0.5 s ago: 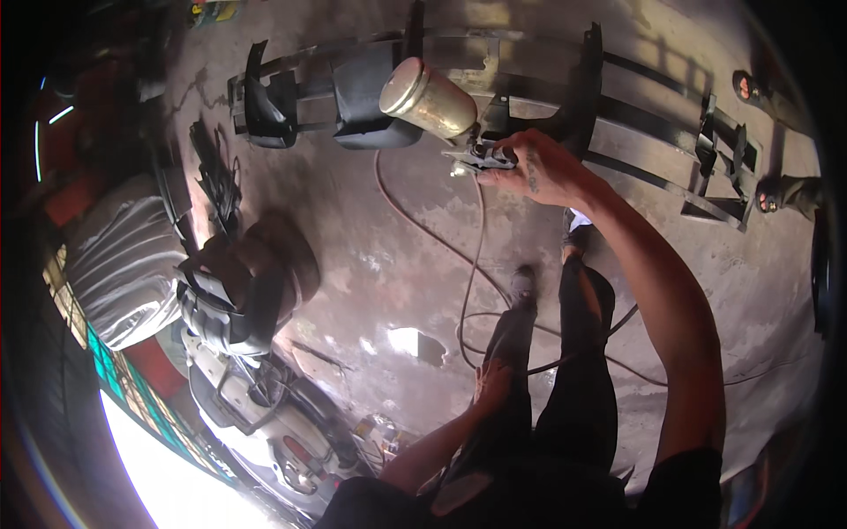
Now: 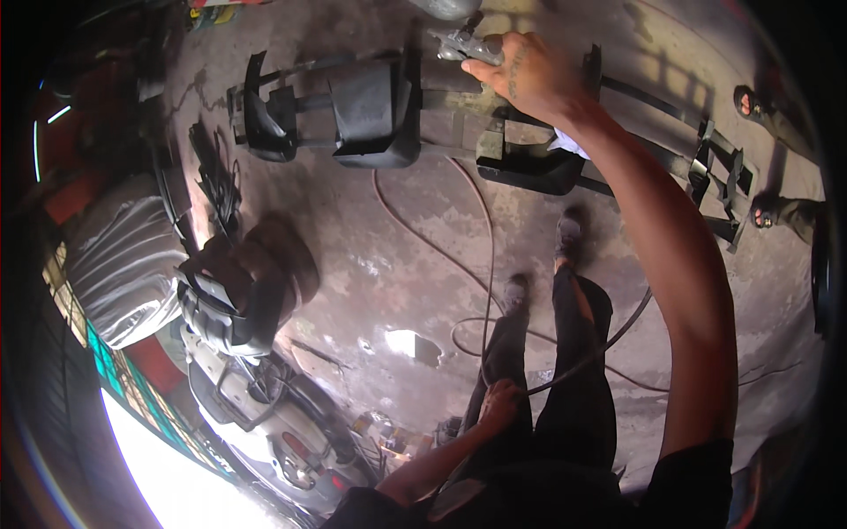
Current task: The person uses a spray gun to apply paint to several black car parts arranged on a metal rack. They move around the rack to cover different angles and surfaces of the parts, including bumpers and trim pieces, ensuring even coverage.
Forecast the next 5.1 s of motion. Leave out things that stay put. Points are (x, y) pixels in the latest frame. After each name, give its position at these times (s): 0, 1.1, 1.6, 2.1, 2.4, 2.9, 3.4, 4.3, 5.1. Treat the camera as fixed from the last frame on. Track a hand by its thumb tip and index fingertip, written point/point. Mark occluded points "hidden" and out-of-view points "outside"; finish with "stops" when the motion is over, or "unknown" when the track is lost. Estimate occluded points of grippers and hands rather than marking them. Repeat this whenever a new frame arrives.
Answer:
metal spray gun with paint cup: (466, 36) (514, 52) (460, 209) (419, 362) (459, 391) (488, 316) (323, 222) (417, 262) (398, 234)
long air hose: (487, 377) (453, 371) (446, 352) (426, 317) (411, 308) (380, 332) (341, 296) stops
left hand: (517, 397)/(518, 393) (465, 396)/(470, 389) (432, 355)/(433, 351) (412, 338)/(407, 330) (391, 322)/(387, 313) (374, 332)/(375, 324) (352, 319)/(353, 309) (349, 315)/(351, 309) (337, 321)/(340, 317)
right hand: (465, 67)/(500, 58) (508, 81)/(517, 75) (459, 264)/(471, 250) (437, 401)/(439, 383) (444, 423)/(458, 410) (448, 343)/(474, 328) (326, 260)/(339, 246) (376, 268)/(395, 262) (385, 259)/(396, 250)

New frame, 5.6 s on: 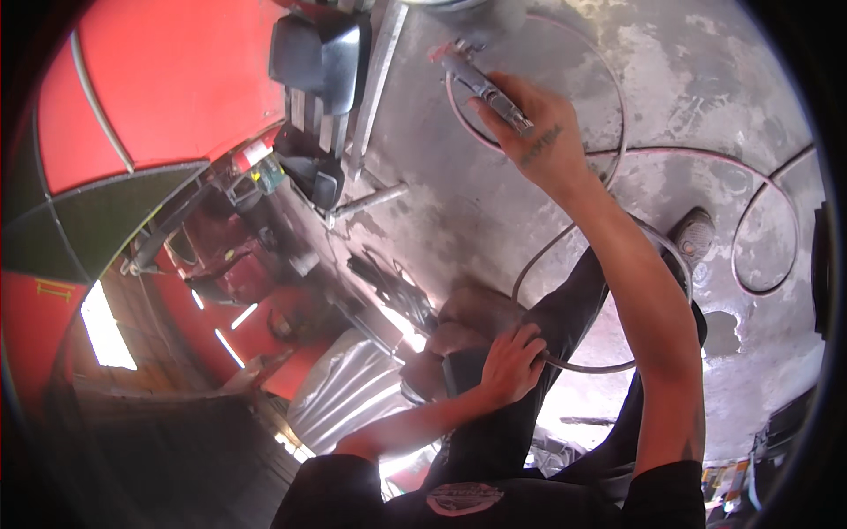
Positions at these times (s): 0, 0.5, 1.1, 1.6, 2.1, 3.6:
metal spray gun with paint cup: (463, 60) (428, 96) (293, 145) outside outside hidden
long air hose: (519, 309) (529, 324) (529, 313) (529, 305) (521, 332) (699, 338)
left hand: (540, 359)/(540, 349) (553, 365)/(552, 356) (560, 352)/(556, 342) (561, 343)/(559, 334) (521, 330)/(518, 324) (760, 368)/(759, 352)
right hand: (471, 114)/(482, 85) (433, 142)/(441, 117) (328, 178)/(333, 160) outside outside unknown

